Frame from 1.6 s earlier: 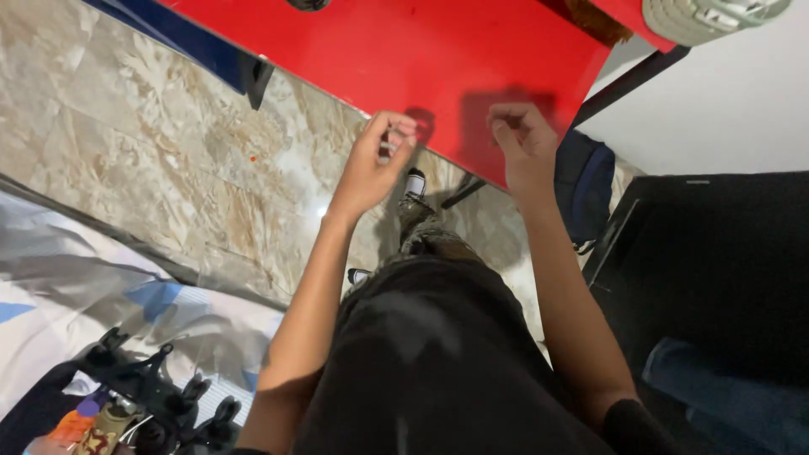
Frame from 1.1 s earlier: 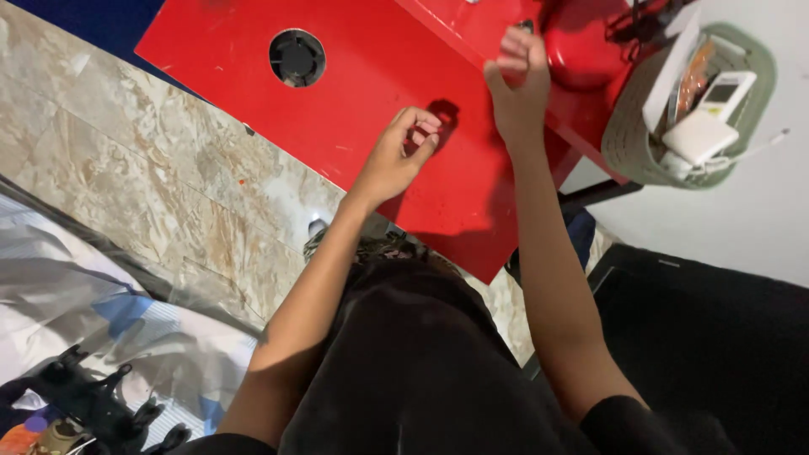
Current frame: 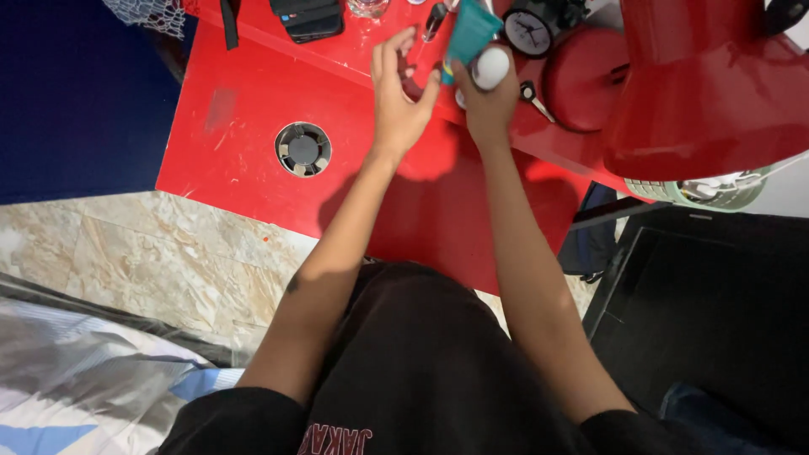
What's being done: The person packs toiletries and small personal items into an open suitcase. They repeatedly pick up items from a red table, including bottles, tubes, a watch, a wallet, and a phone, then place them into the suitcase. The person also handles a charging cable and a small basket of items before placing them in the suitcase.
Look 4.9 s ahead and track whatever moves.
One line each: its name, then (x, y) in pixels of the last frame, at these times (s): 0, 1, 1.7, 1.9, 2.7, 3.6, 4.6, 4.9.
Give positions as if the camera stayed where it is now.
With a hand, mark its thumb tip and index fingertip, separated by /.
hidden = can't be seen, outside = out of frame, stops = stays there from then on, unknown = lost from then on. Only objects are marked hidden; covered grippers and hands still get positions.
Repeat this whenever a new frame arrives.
teal sunscreen tube: (468, 38) (231, 407) outside outside outside stops
translucent roll-on deodorant with white cap: (487, 72) (234, 441) outside outside outside outside stops
left hand: (437, 74)/(413, 28) (204, 438)/(214, 401) outside outside outside outside outside outside
right hand: (454, 62)/(475, 51) outside outside outside outside outside outside outside

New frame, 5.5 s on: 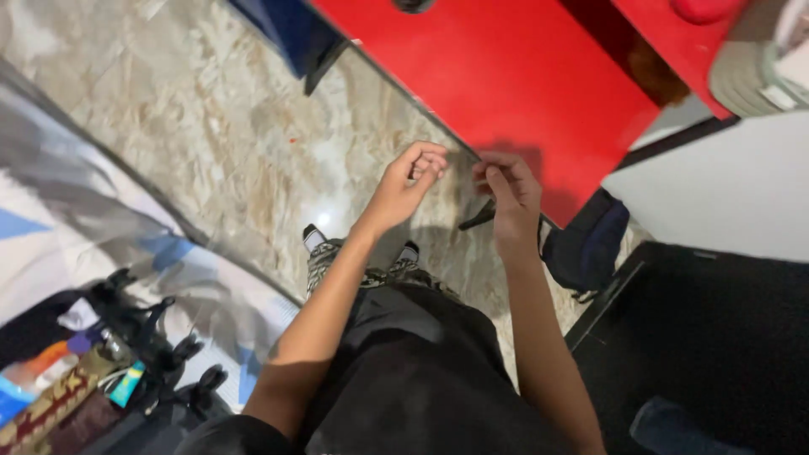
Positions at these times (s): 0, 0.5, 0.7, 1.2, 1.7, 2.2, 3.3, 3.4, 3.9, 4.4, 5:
white Nivea roll-on deodorant: hidden hidden hidden outside outside outside (212, 139) (164, 187) (56, 351) (98, 340) (118, 325)
small bottle with black cap: hidden hidden hidden outside outside outside (239, 120) (191, 164) (43, 315) (83, 318) (105, 308)
left hand: (436, 165)/(444, 151) (526, 56)/(536, 45) outside outside outside outside (235, 161)/(204, 148) (189, 207)/(159, 199) (78, 356)/(54, 373) (114, 341)/(93, 357) (131, 330)/(114, 340)
right hand: (493, 166)/(484, 155) (593, 67)/(589, 56) outside outside outside outside (230, 148)/(226, 142) (185, 193)/(178, 185) (63, 337)/(40, 334) (98, 324)/(84, 327) (116, 313)/(104, 314)

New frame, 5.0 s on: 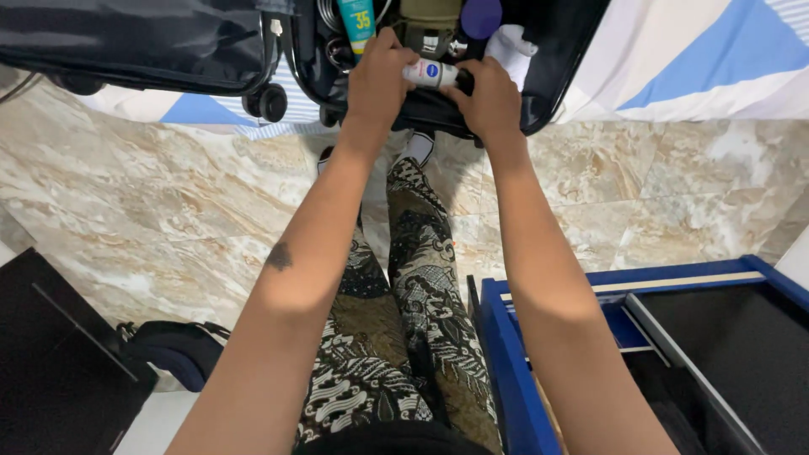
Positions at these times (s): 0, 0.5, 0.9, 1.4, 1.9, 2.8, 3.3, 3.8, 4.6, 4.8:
small bottle with black cap: (465, 82) outside outside hidden hidden hidden hidden hidden hidden hidden
left hand: (408, 85)/(416, 55) (490, 14)/outside (486, 3)/outside (531, 159)/(547, 107) outside outside outside outside outside outside
right hand: (446, 90)/(462, 67) outside outside (624, 149)/(610, 136) outside outside outside outside outside outside

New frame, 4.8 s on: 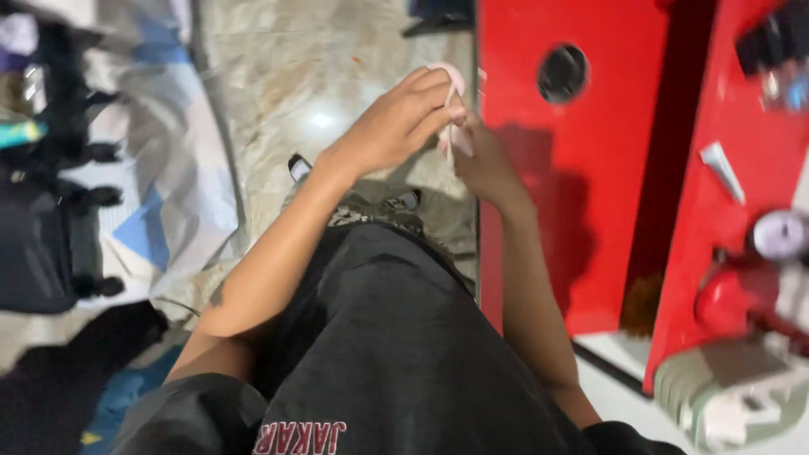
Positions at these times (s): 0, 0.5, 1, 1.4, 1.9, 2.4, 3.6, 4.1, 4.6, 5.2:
pink handheld fan: (455, 107) (32, 104) outside outside outside outside hidden outside outside hidden
left hand: (453, 115)/(449, 119) (145, 94)/(162, 90) (29, 34)/(56, 28) outside outside outside outside outside outside (457, 90)/(479, 81)
right hand: (452, 142)/(448, 134) (123, 140)/(79, 93) outside outside outside outside outside outside outside (516, 149)/(525, 127)

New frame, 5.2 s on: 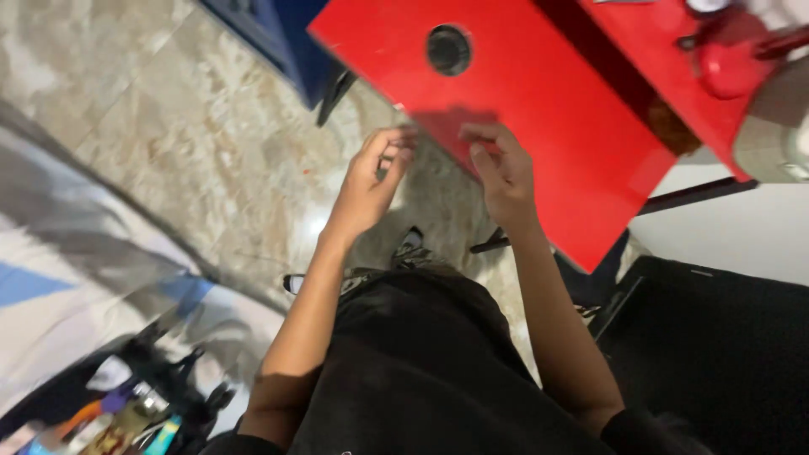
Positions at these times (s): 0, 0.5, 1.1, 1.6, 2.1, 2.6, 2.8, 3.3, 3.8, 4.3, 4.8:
small silver tube: hidden outside outside outside (655, 18) (668, 9) (686, 10) outside outside outside outside
left hand: (405, 154)/(411, 134) (554, 74)/(565, 51) (586, 22)/(605, 0) (596, 8)/outside (669, 0)/(668, 21) (686, 1)/(670, 24) (708, 4)/(690, 20) outside outside outside outside
right hand: (473, 147)/(465, 129) (613, 65)/(614, 45) (645, 11)/outside (630, 5)/outside (700, 25)/(706, 20) (735, 28)/(727, 26) (729, 21)/(718, 20) (746, 1)/(726, 0) outside outside outside

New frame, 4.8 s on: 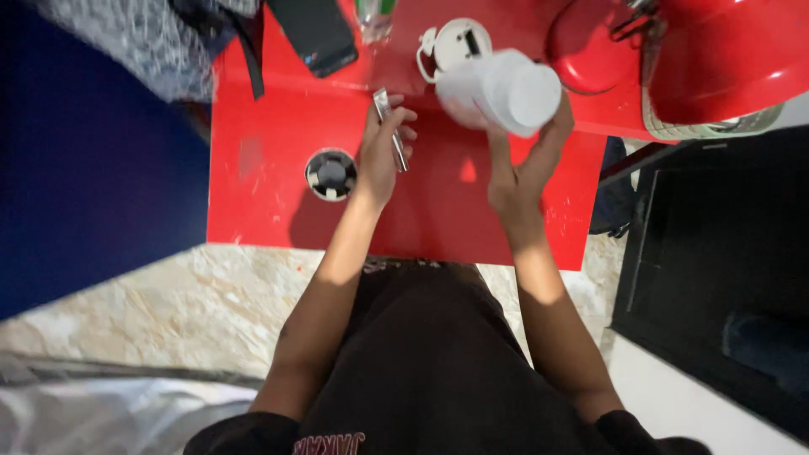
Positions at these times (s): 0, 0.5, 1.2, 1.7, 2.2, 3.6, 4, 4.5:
small silver tube: (391, 129) (386, 249) outside outside outside outside outside outside
white powder bottle: (497, 92) (416, 225) outside outside outside outside outside outside
left hand: (397, 113)/(401, 100) (415, 245)/(392, 221) outside outside outside outside outside outside
right hand: (493, 126)/(545, 87) (418, 215)/(405, 178) outside outside outside outside outside outside

